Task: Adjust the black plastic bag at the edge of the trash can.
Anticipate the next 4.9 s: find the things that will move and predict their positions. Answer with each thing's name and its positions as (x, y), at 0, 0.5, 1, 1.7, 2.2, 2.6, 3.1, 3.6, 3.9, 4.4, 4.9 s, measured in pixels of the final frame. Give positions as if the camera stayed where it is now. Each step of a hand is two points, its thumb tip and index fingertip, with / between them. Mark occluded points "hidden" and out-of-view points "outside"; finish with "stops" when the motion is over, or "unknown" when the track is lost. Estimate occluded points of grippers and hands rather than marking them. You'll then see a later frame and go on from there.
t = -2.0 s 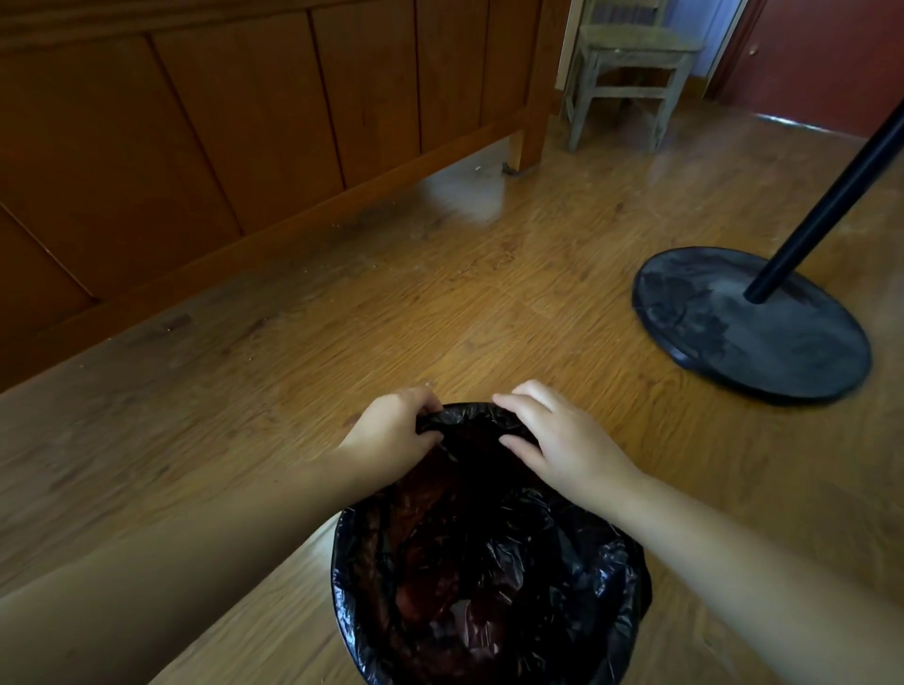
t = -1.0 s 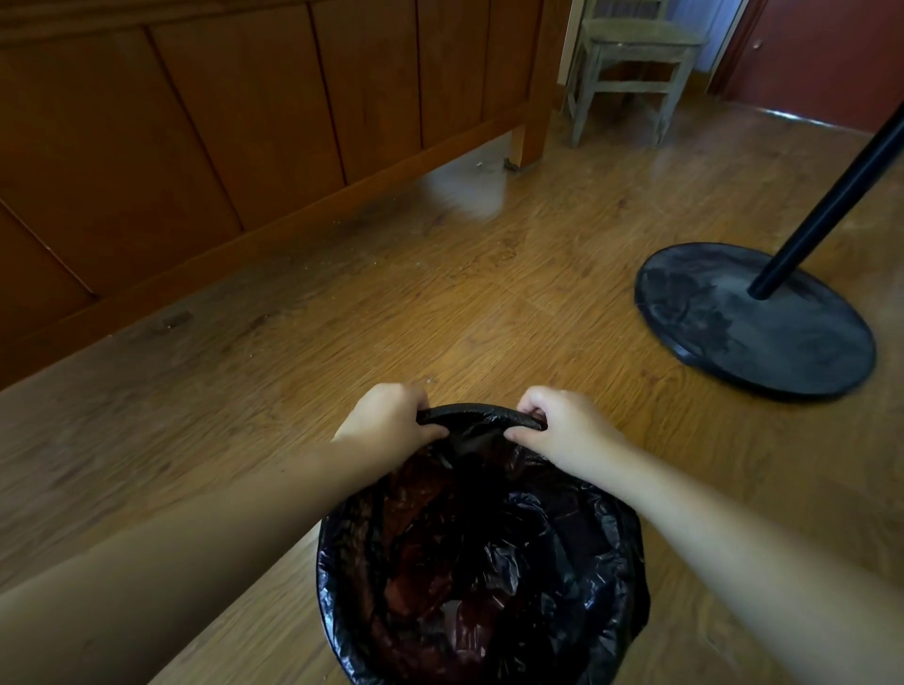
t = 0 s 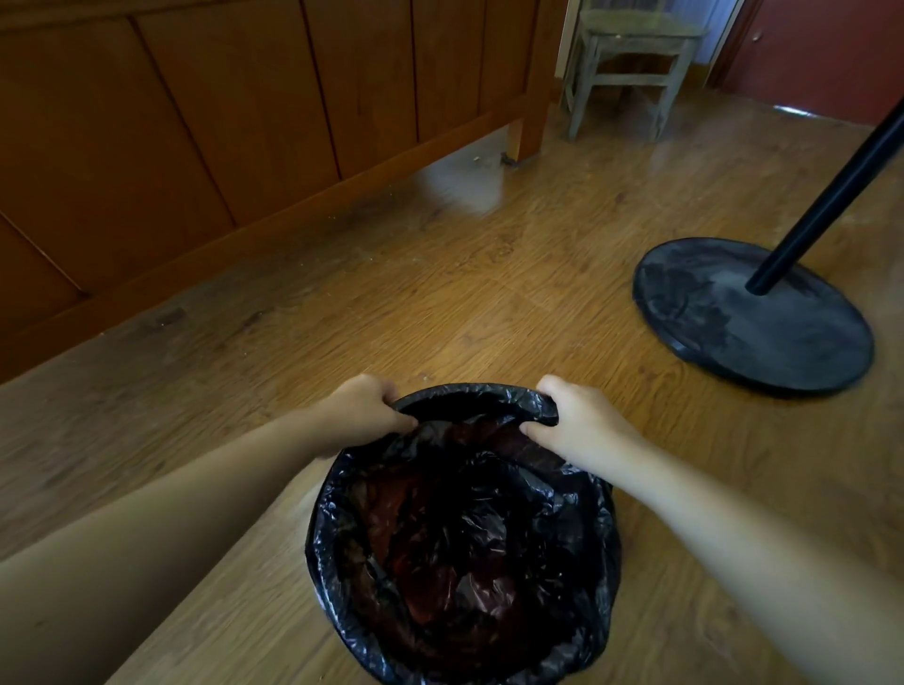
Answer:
trash can lined with black plastic bag: (463, 537) (458, 540) (464, 563) (471, 541) (470, 549) (473, 561) (489, 555) (476, 563) (486, 570) (488, 555) (478, 565)
left hand: (419, 418)/(398, 416) (458, 396)/(452, 366) (472, 420)/(471, 395) (404, 434)/(397, 429) (473, 399)/(486, 379) (473, 426)/(468, 413) (422, 455)/(416, 439) (472, 422)/(477, 407) (465, 432)/(467, 425) (441, 430)/(442, 422) (480, 413)/(480, 389)
right hand: (516, 419)/(528, 390) (505, 400)/(515, 363) (481, 429)/(483, 415) (511, 419)/(513, 392) (504, 408)/(503, 394) (491, 439)/(504, 426) (508, 430)/(530, 425) (483, 424)/(483, 391) (488, 427)/(486, 419) (513, 428)/(525, 425) (483, 430)/(494, 415)

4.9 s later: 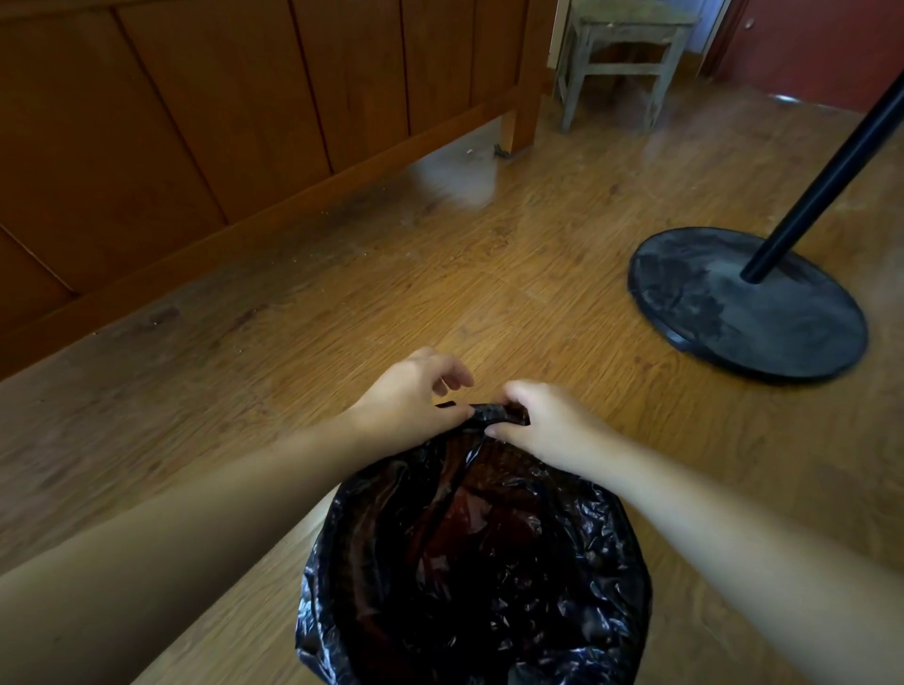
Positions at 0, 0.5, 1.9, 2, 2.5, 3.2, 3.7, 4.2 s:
trash can lined with black plastic bag: (476, 556) (468, 556) (475, 559) (483, 562) (497, 548) (482, 563) (481, 559) (519, 548)
left hand: (475, 405)/(476, 381) (461, 424)/(457, 413) (457, 427)/(454, 421) (457, 432)/(452, 426) (437, 420)/(426, 415) (476, 430)/(471, 415) (447, 426)/(435, 414) (438, 447)/(427, 439)
right hand: (479, 422)/(490, 407) (491, 435)/(498, 417) (488, 429)/(493, 413) (490, 435)/(498, 417) (516, 424)/(529, 412) (470, 434)/(476, 409) (495, 434)/(502, 412) (518, 414)/(519, 392)

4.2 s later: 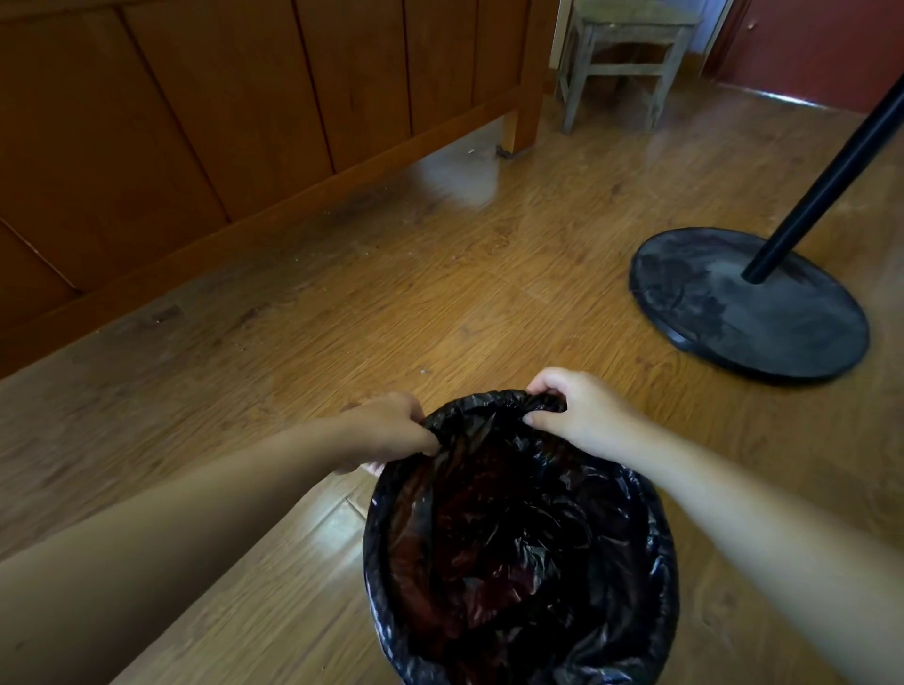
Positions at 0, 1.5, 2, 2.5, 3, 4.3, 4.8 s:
trash can lined with black plastic bag: (520, 545) (493, 553) (483, 560) (487, 555) (492, 560) (504, 547) (488, 556)
left hand: (439, 445)/(428, 436) (475, 423)/(457, 400) (473, 429)/(467, 416) (452, 427)/(441, 423) (461, 414)/(445, 395) (434, 452)/(428, 429) (479, 421)/(477, 409)
right hand: (518, 412)/(520, 390) (496, 431)/(505, 411) (489, 430)/(495, 399) (504, 434)/(512, 420) (491, 431)/(493, 411) (509, 423)/(516, 408) (487, 427)/(491, 405)

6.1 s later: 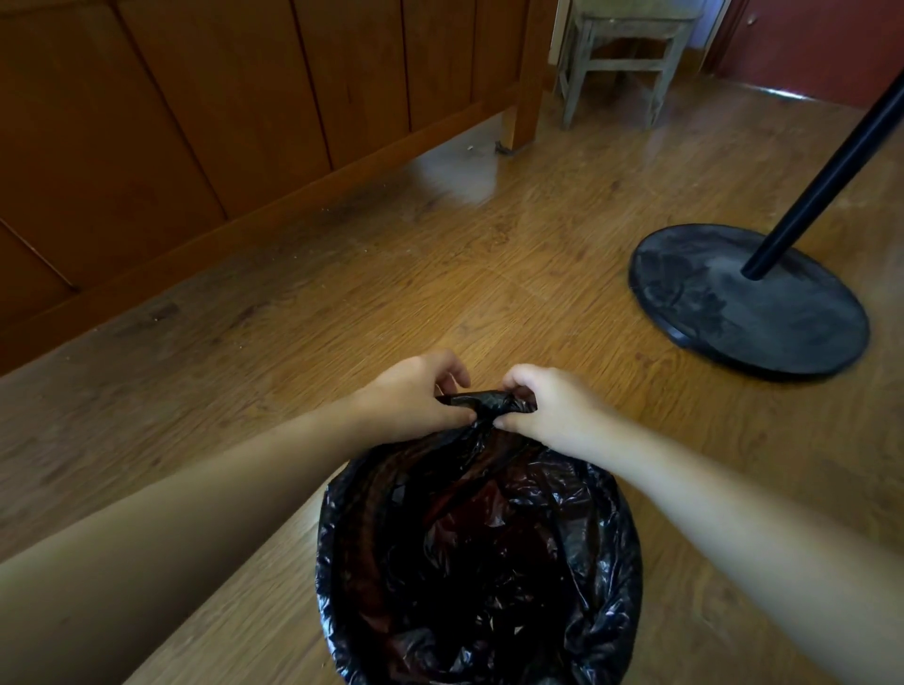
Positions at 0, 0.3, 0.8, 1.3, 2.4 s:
trash can lined with black plastic bag: (479, 548) (474, 547) (462, 529) (465, 472) (459, 395)
left hand: (480, 409)/(474, 386) (461, 412)/(460, 406) (429, 400)/(423, 392) (400, 378)/(394, 374) (459, 492)/(437, 371)
right hand: (488, 418)/(491, 390) (494, 422)/(496, 399) (514, 421)/(517, 393) (542, 393)/(543, 354) (496, 472)/(515, 350)

